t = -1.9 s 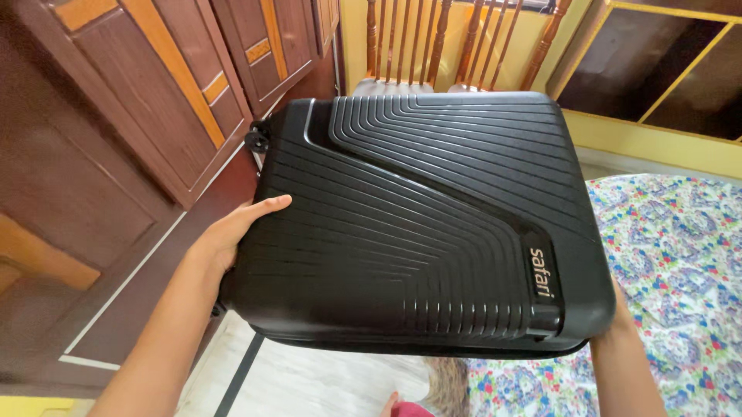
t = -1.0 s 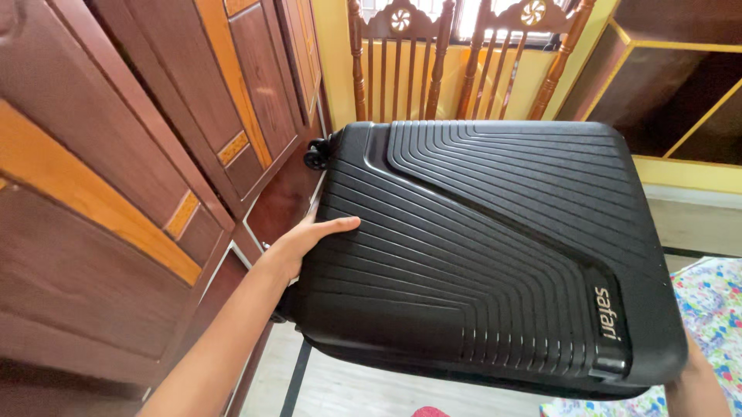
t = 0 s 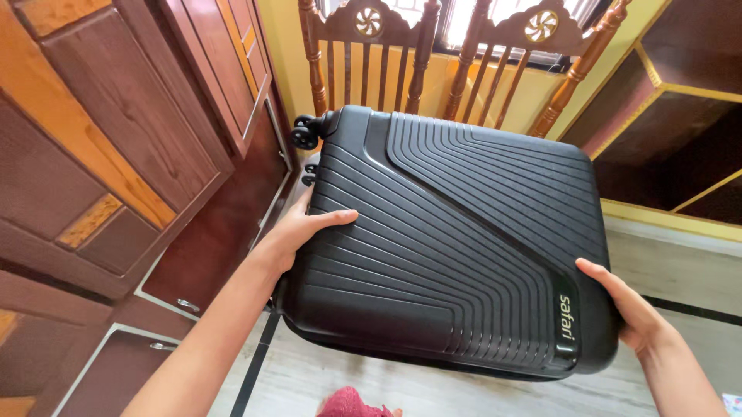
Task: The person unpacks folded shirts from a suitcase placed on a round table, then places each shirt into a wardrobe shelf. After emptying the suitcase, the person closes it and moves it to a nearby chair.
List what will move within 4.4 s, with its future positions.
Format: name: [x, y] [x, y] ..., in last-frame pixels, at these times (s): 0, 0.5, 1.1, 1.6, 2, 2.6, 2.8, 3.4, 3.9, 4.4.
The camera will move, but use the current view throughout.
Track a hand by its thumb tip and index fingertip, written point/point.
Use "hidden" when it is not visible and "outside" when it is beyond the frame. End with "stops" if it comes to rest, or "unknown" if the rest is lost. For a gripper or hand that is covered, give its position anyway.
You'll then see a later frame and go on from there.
black hard-shell suitcase: [448, 241] [437, 203] [434, 176] [449, 149] [446, 151] [446, 154] [447, 154] [444, 161] stops
left hand: [351, 216]/[337, 185] [364, 168]/[356, 153] [379, 145]/[367, 130] [399, 133]/[383, 122] [400, 141]/[382, 133] [400, 150]/[383, 142] [402, 150]/[384, 140] [402, 160]/[387, 139] [423, 194]/[419, 156] [398, 203]/[383, 160]
right hand: [587, 265]/[567, 274] [529, 226]/[531, 232] [507, 204]/[514, 211] [510, 171]/[516, 174] [502, 171]/[507, 174] [498, 172]/[507, 172] [498, 172]/[506, 172] [492, 188]/[511, 179] [457, 197]/[470, 178] [480, 217]/[506, 187]

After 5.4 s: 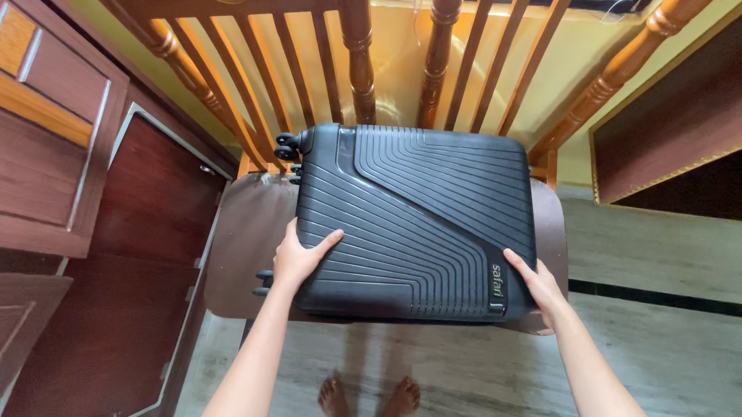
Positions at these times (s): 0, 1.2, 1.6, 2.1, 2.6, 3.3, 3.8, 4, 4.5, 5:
black hard-shell suitcase: [415, 225] [445, 255] [444, 247] [451, 235] [494, 203] [534, 134] [525, 128] [566, 120] [589, 104] [583, 135]
left hand: [339, 237]/[301, 218] [414, 198]/[385, 164] [436, 193]/[408, 153] [418, 189]/[390, 155] [407, 180]/[370, 148] [424, 189]/[374, 137] [413, 199]/[372, 162] [428, 182]/[394, 148] [493, 121]/[410, 58] [538, 11]/[493, 0]
right hand: [510, 255]/[518, 258] [556, 303]/[521, 307] [542, 295]/[522, 299] [545, 283]/[532, 278] [606, 232]/[603, 218] outside/[673, 120] [741, 105]/[673, 98] outside/[732, 89] outside/[741, 115] outside/[730, 74]

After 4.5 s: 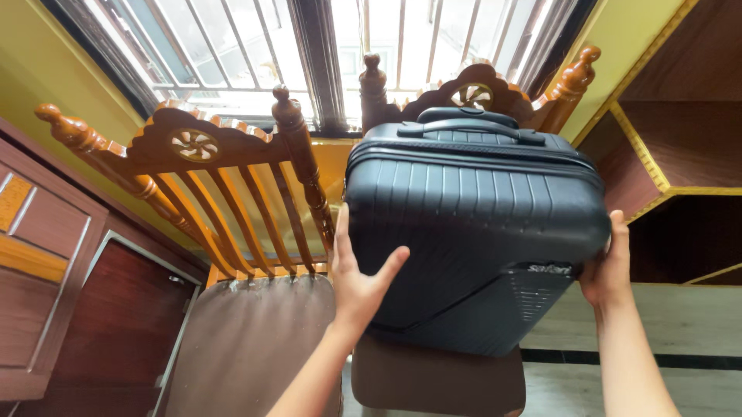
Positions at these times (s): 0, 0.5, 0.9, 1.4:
black hard-shell suitcase: [470, 232] [474, 251] [459, 300] [442, 257]
left hand: [400, 252]/[337, 210] [425, 169]/[399, 156] [405, 252]/[375, 230] [406, 203]/[378, 185]
right hand: [623, 221]/[591, 220] [613, 197]/[570, 195] [523, 203]/[518, 231] [574, 180]/[550, 185]

